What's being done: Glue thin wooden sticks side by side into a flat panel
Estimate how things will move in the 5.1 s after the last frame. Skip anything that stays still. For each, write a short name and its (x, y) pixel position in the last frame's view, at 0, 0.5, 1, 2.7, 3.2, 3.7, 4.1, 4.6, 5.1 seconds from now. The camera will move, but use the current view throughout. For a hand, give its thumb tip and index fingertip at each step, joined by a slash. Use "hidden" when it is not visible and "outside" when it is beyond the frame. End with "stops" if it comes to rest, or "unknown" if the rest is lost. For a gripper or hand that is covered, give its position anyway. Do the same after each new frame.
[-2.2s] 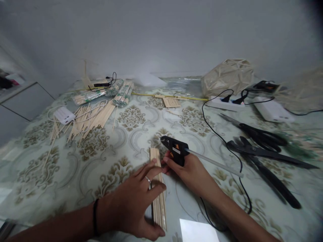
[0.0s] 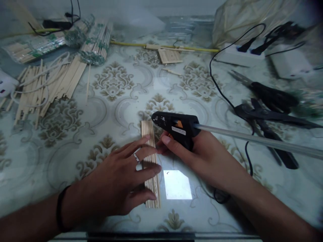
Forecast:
black hot glue gun: hidden (231, 137) (212, 198) (201, 213) (200, 213) (201, 212) (199, 209) (198, 207) (198, 204)
left hand: (153, 189)/(158, 173) (156, 195)/(158, 172) (157, 191)/(157, 176) stops

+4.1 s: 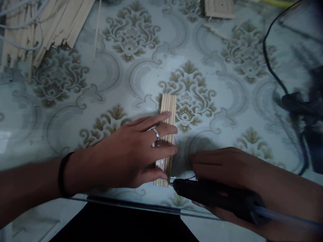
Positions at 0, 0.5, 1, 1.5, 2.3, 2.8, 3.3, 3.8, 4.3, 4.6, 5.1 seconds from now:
black hot glue gun: (219, 196) (219, 195) (219, 192) (219, 190) (220, 187) (220, 185) (221, 182) (220, 179) (221, 177) (221, 177) (221, 174)
right hand: (205, 191)/(211, 199) (202, 190)/(208, 198) (198, 184)/(206, 197) (201, 182)/(211, 197) (197, 178)/(207, 193) (195, 177)/(208, 190) (199, 175)/(213, 189) (196, 173)/(212, 186) (198, 173)/(214, 185) (199, 171)/(215, 184) (197, 170)/(215, 182)

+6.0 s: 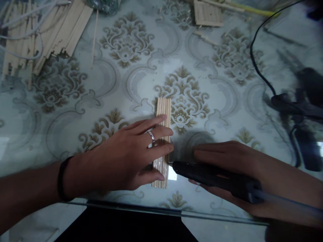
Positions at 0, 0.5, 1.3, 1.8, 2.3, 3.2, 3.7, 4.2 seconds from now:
black hot glue gun: (217, 177) (216, 172) (216, 171) (213, 167) (214, 168) (214, 163) stops
left hand: (164, 174)/(168, 150) (165, 173)/(169, 151) (165, 173)/(171, 147) (165, 172)/(172, 148) (164, 171)/(174, 144) stops
right hand: (195, 172)/(212, 185) (192, 168)/(206, 180) (193, 168)/(213, 179) (190, 166)/(205, 176) (187, 168)/(207, 176) (186, 165)/(206, 172) (187, 163)/(210, 173) (189, 162)/(209, 173)

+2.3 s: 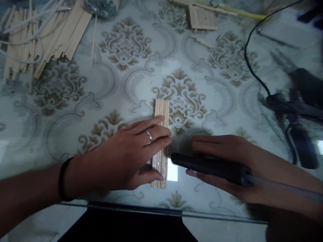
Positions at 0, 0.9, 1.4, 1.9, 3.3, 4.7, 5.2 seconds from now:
black hot glue gun: (211, 167) (211, 162) (212, 164) (211, 164) (210, 157) (208, 150) (208, 149)
right hand: (186, 168)/(204, 175) (184, 165)/(204, 171) (185, 163)/(207, 172) (187, 162)/(206, 172) (186, 157)/(203, 167) (181, 149)/(200, 161) (180, 150)/(200, 162)

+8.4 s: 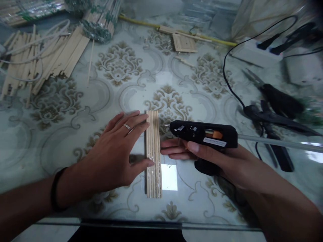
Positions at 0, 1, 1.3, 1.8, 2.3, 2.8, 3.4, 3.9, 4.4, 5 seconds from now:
black hot glue gun: (205, 136) (208, 146) (206, 146) (208, 144) (215, 140) (215, 139) (215, 140) (214, 138) (211, 138) (248, 125)
left hand: (148, 157)/(150, 126) (148, 173)/(151, 128) (149, 179)/(151, 127) (150, 177)/(151, 127) (149, 177)/(153, 138) (149, 177)/(153, 144) (150, 177)/(157, 139) (150, 177)/(157, 139) (152, 177)/(157, 140) (154, 179)/(157, 138)
right hand: (185, 143)/(167, 142) (189, 156)/(167, 154) (192, 157)/(170, 153) (196, 155)/(170, 150) (195, 149)/(170, 140) (196, 148)/(171, 140) (197, 148)/(171, 139) (197, 147)/(170, 141) (195, 146)/(169, 143) (215, 126)/(208, 136)

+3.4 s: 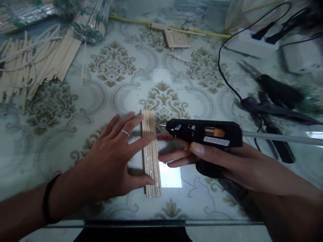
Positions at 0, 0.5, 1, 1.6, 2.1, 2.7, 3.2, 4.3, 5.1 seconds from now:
black hot glue gun: (206, 135) (205, 134) (203, 134) (240, 118) (199, 149) (194, 155) (194, 158) (196, 161) (198, 158)
long panel of wooden sticks: (151, 153) (151, 153) (151, 153) (151, 153) (151, 153) (151, 156) (152, 160) (152, 163) (152, 165)
left hand: (149, 176)/(154, 137) (149, 176)/(154, 138) (151, 176)/(153, 139) (152, 178)/(153, 137) (152, 177)/(153, 136) (151, 181)/(154, 140) (149, 185)/(155, 144) (150, 188)/(156, 141) (150, 189)/(155, 142)
right hand: (188, 145)/(165, 137) (189, 144)/(165, 139) (186, 143)/(164, 141) (207, 122)/(203, 132) (172, 158)/(189, 159) (171, 159)/(185, 165) (170, 161)/(190, 168) (172, 163)/(192, 171) (174, 158)/(195, 167)

